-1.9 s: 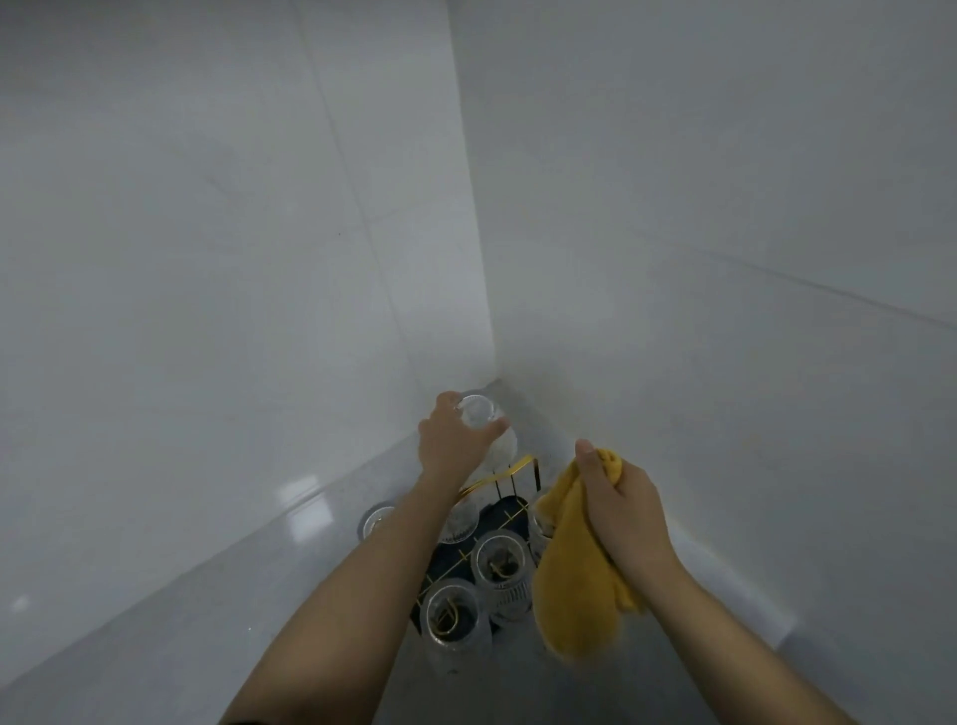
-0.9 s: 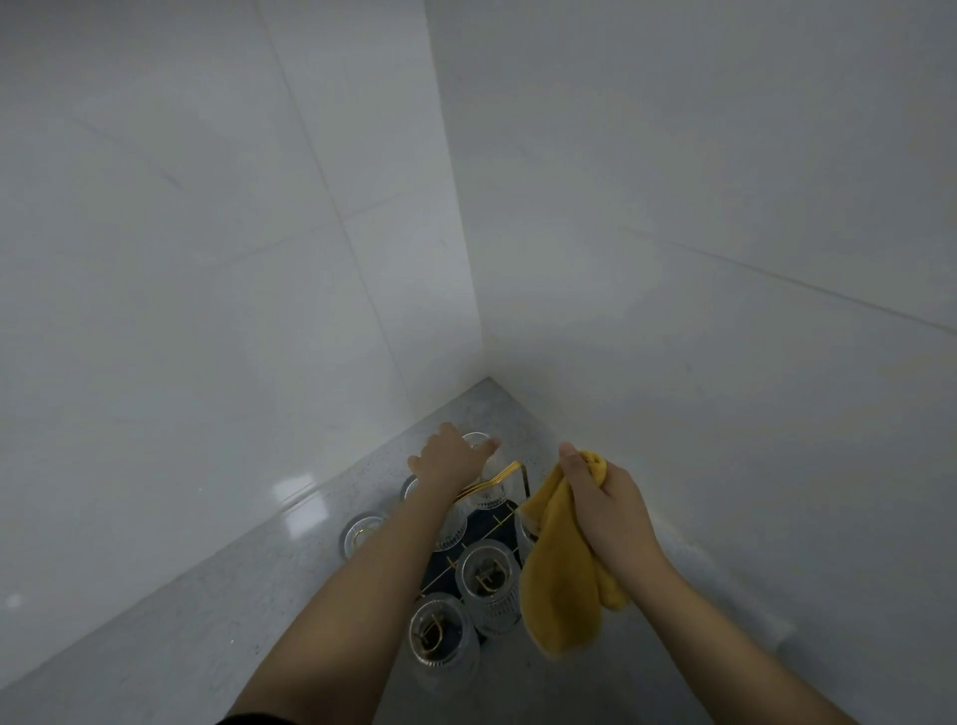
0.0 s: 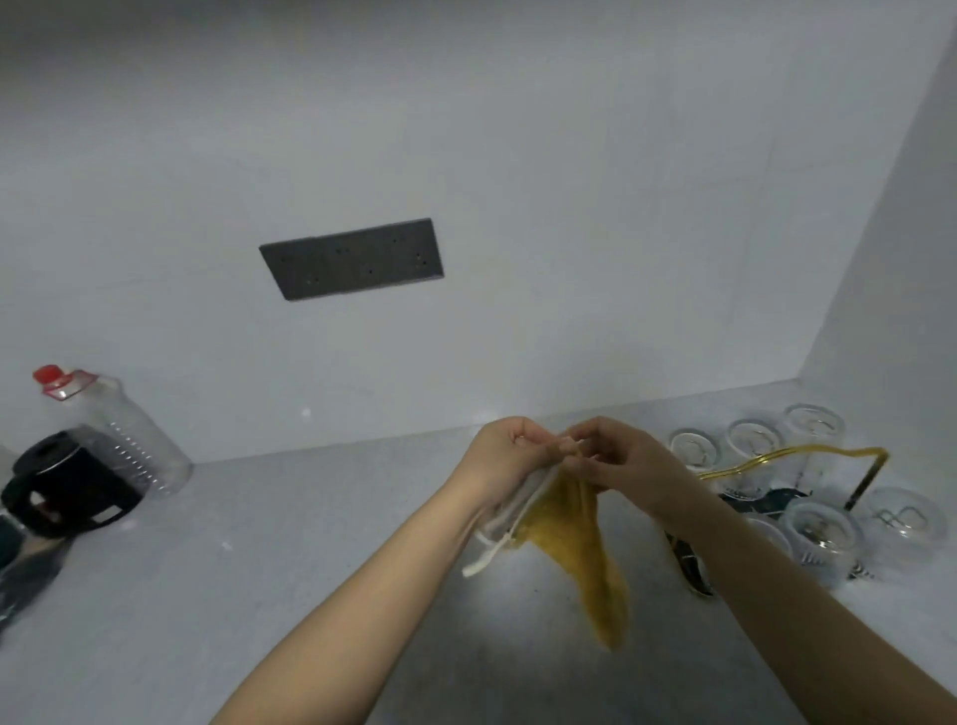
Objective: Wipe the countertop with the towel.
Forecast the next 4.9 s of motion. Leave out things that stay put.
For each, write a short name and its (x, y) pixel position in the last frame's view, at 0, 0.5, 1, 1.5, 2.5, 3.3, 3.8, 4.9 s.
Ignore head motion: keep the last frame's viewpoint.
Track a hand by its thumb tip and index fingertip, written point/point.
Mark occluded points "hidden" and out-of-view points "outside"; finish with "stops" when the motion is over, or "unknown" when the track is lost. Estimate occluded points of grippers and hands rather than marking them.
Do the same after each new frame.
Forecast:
yellow towel: (568, 535) (475, 527) (456, 512) (455, 593) (486, 650) (428, 571) (484, 559) (398, 683)
left hand: (572, 444)/(559, 449) (448, 513)/(430, 490) (431, 476)/(418, 475) (412, 522)/(416, 506) (490, 639)/(477, 597) (421, 563)/(413, 533) (480, 556)/(468, 519) (393, 682)/(380, 640)
right hand: (564, 460)/(559, 451) (472, 428)/(463, 419) (496, 440)/(495, 442) (492, 475)/(487, 478) (488, 641)/(498, 604) (435, 561)/(440, 535) (492, 549)/(501, 528) (409, 673)/(420, 635)

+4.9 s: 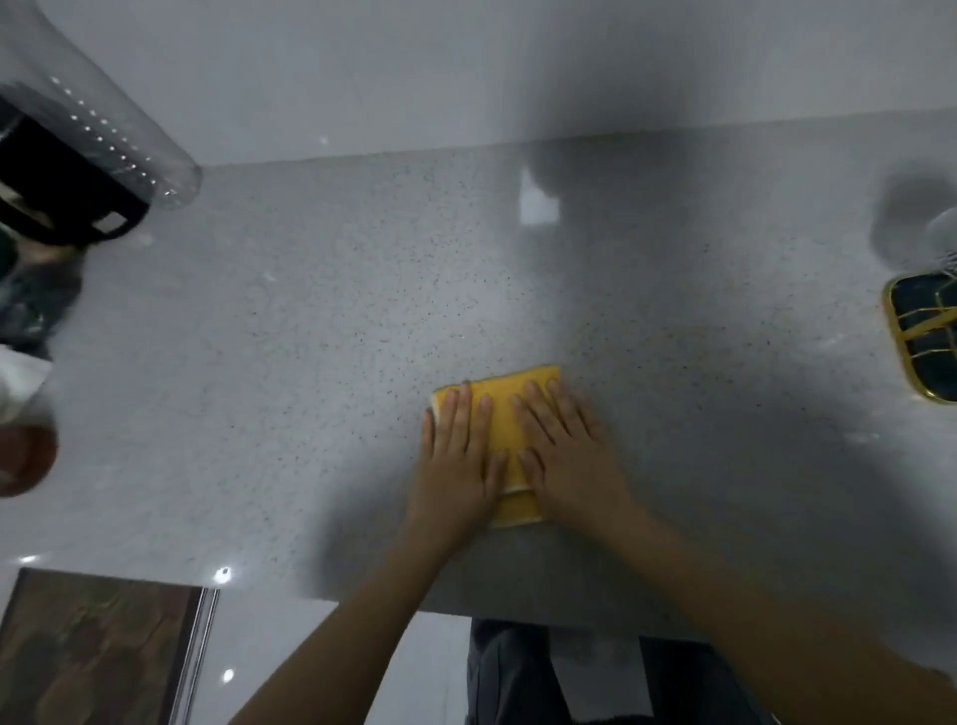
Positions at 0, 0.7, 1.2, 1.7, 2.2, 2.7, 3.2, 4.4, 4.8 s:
yellow towel: (505, 444) (526, 379) (722, 387) (694, 502) (455, 530) (634, 504) (929, 543) (946, 541) outside
left hand: (502, 444)/(478, 399) (524, 375)/(506, 326) (732, 381)/(712, 325) (693, 501)/(680, 443) (457, 537)/(437, 484) (634, 504)/(625, 440) (934, 569)/(925, 480) (890, 589)/(861, 573) (921, 536)/(899, 531)
right hand: (522, 438)/(527, 399) (539, 382)/(547, 338) (750, 382)/(755, 354) (717, 500)/(723, 453) (470, 530)/(477, 475) (655, 506)/(662, 459) (951, 578)/outside outside outside

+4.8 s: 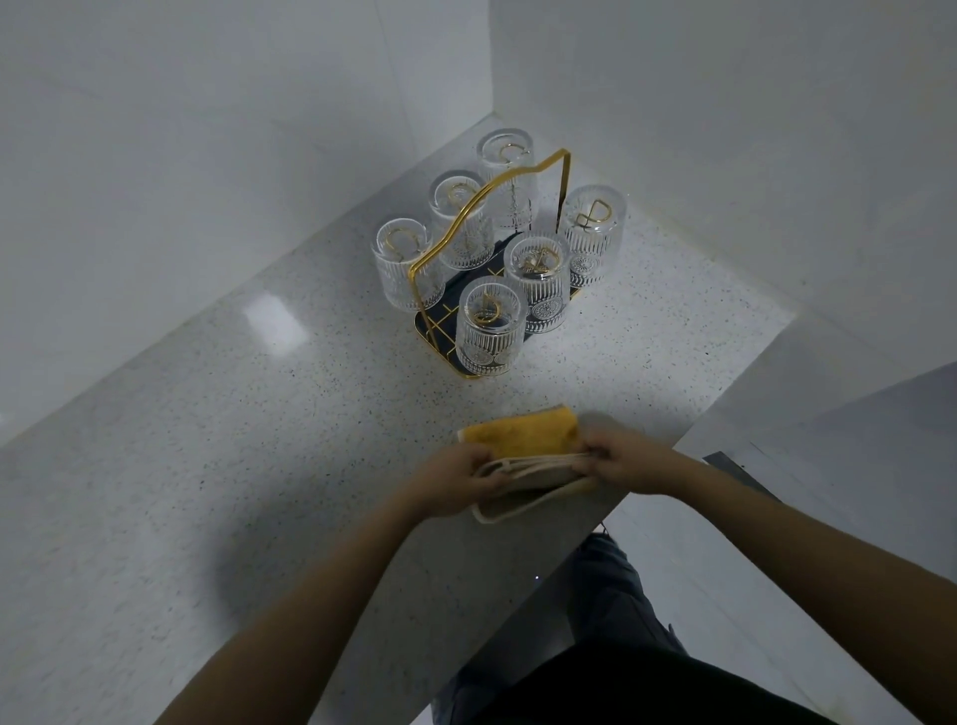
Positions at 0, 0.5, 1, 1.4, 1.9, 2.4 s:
yellow towel: (526, 457) (527, 449) (527, 446) (525, 445) (523, 441) (621, 391)
left hand: (510, 475)/(495, 484) (504, 446)/(493, 408) (500, 453)/(491, 421) (502, 446)/(495, 429) (498, 427)/(465, 408) (586, 388)/(563, 344)
right hand: (570, 462)/(576, 465) (544, 423)/(541, 407) (547, 429)/(546, 409) (544, 421)/(549, 421) (550, 415)/(554, 395) (645, 373)/(659, 377)

